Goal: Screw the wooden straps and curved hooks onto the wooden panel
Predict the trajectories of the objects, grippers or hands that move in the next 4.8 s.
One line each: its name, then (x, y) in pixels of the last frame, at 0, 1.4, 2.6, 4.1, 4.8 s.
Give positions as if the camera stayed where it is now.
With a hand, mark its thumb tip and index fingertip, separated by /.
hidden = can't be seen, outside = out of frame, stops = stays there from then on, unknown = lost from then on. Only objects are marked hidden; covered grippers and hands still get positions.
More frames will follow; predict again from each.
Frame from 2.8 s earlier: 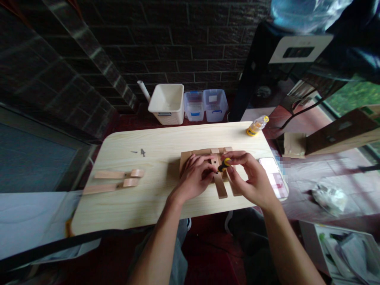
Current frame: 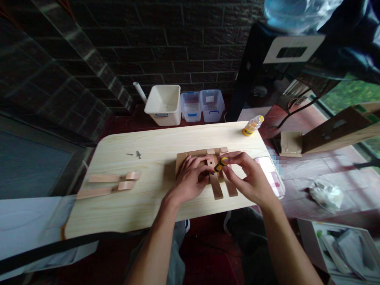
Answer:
yellow and black screwdriver: (221, 163) (221, 164) (226, 153) (222, 143) (226, 142)
left hand: (205, 177)/(213, 173) (209, 180)/(214, 173) (213, 171)/(216, 162) (210, 161)/(215, 155) (209, 161)/(215, 154)
right hand: (225, 170)/(225, 166) (226, 168)/(226, 165) (230, 154)/(229, 149) (226, 148)/(225, 138) (228, 150)/(230, 137)

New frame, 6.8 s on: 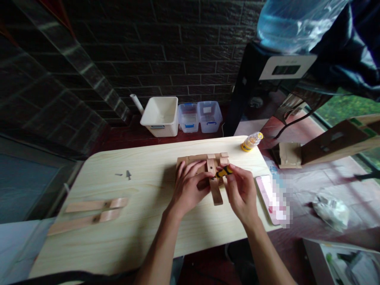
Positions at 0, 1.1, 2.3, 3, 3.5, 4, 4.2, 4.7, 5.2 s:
right hand: (230, 178)/(229, 168) (228, 177)/(228, 168) (226, 177)/(226, 169) (222, 179)/(223, 167) stops

